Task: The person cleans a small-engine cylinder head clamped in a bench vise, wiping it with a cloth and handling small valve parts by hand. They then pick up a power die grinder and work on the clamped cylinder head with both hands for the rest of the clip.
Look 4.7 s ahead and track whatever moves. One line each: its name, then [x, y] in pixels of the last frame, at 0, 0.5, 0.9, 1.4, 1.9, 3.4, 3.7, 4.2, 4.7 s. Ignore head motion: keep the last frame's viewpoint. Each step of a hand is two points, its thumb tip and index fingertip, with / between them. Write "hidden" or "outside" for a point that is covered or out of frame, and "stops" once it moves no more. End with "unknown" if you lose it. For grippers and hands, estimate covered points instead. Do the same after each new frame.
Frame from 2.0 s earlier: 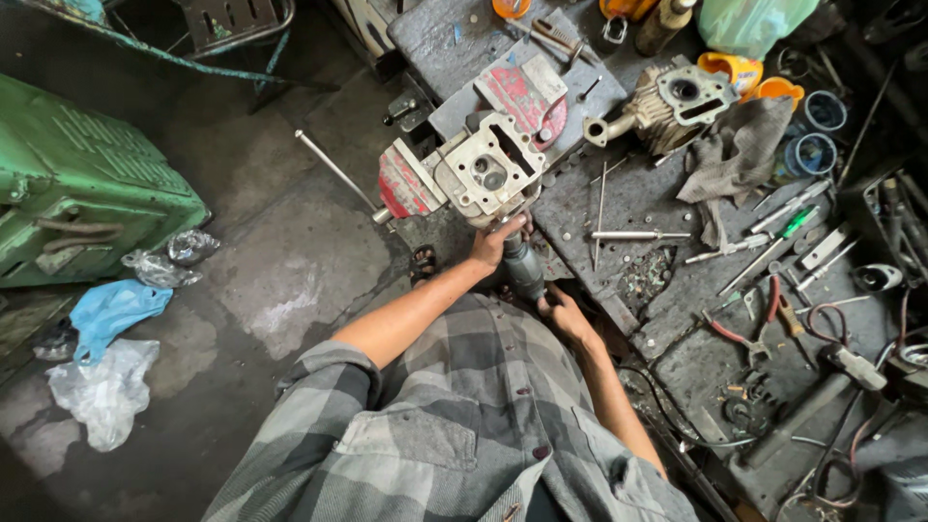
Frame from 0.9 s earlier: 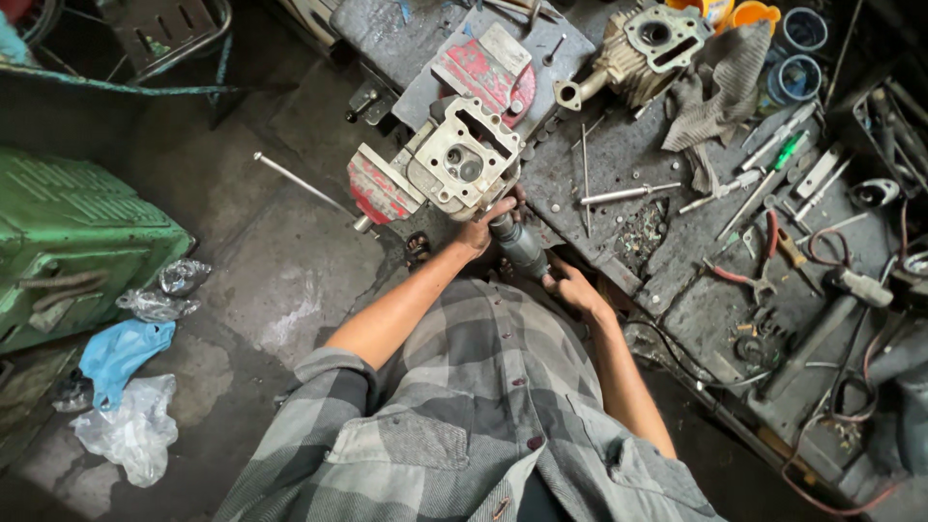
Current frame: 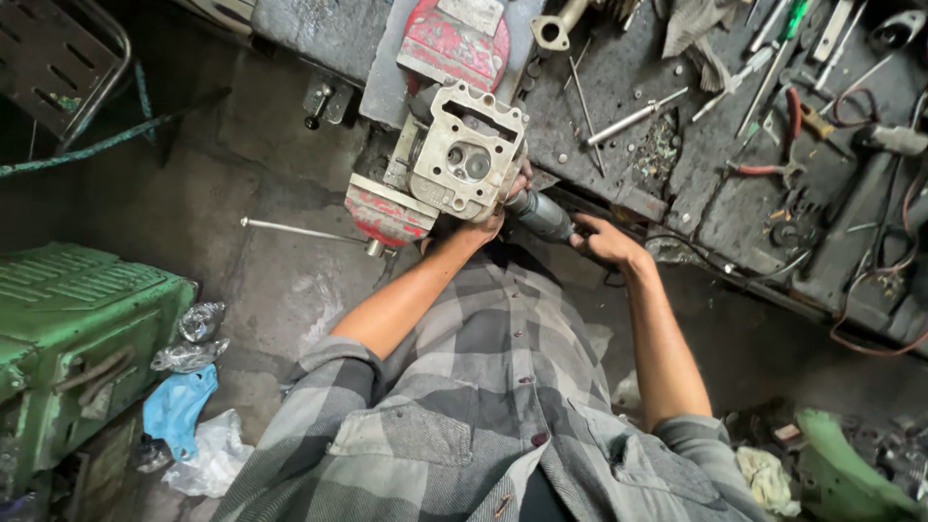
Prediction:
left hand: [538, 170]/[535, 152] [532, 167]/[530, 147] [525, 171]/[524, 156] [538, 200]/[520, 173] [537, 212]/[514, 190] [532, 214]/[504, 190] stops
right hand: [556, 236]/[557, 205] [560, 232]/[561, 206] [563, 230]/[557, 201] [562, 234]/[554, 211] [560, 236]/[547, 216] stops

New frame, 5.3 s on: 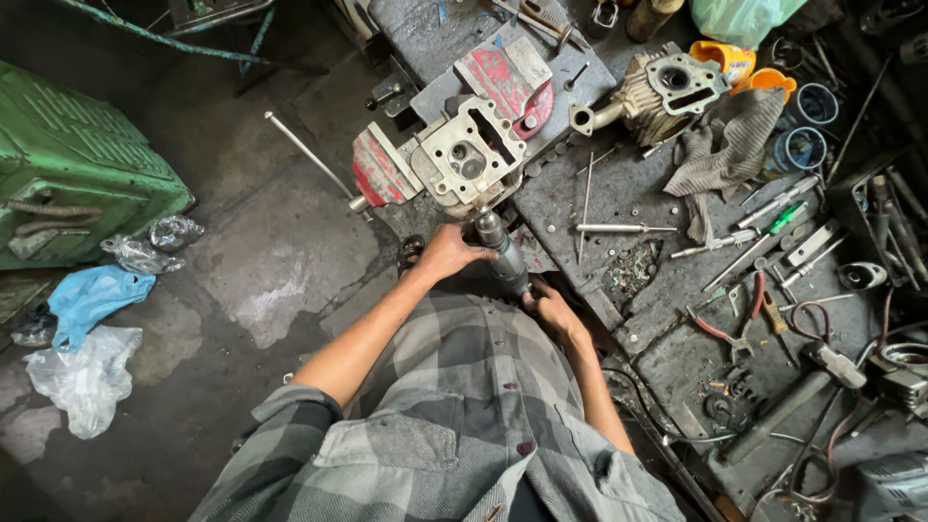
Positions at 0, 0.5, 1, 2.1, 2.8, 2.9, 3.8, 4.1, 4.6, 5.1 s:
left hand: [505, 254]/[494, 226] [506, 255]/[494, 227] [509, 251]/[493, 228] [526, 250]/[502, 230] stops

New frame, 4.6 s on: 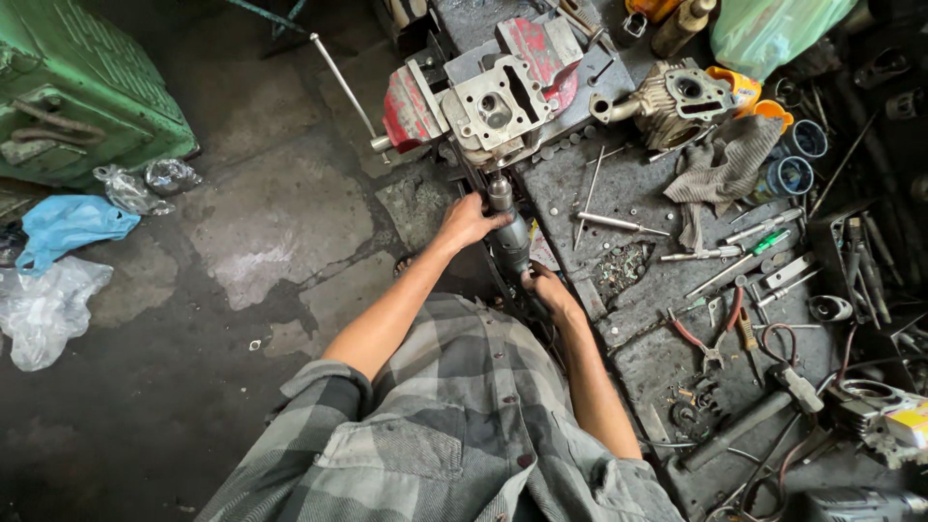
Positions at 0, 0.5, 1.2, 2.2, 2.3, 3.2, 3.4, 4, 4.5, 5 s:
left hand: [526, 215]/[491, 199] [527, 215]/[498, 194] stops

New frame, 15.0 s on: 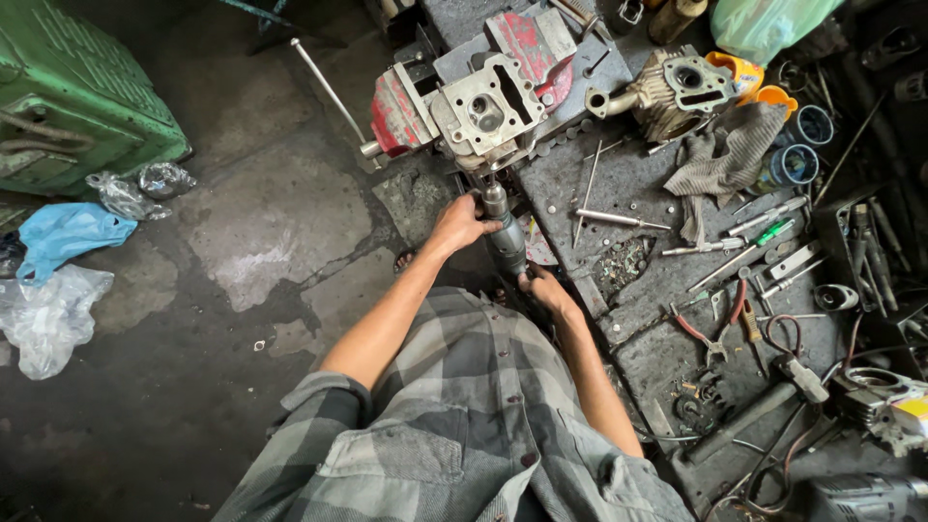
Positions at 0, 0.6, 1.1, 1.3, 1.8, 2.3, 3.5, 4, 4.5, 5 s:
left hand: [519, 221]/[499, 191] [519, 221]/[501, 190] [519, 221]/[499, 191] [517, 221]/[496, 193] [513, 220]/[499, 192] [514, 217]/[500, 190] [544, 205]/[532, 178] [546, 207]/[531, 165] [543, 208]/[530, 174] [544, 207]/[526, 159]
right hand: [502, 265]/[509, 245] [503, 266]/[511, 246] [502, 267]/[508, 248] [501, 265]/[509, 248] [510, 239]/[487, 273] [499, 256]/[492, 258] [499, 256]/[498, 249] stops

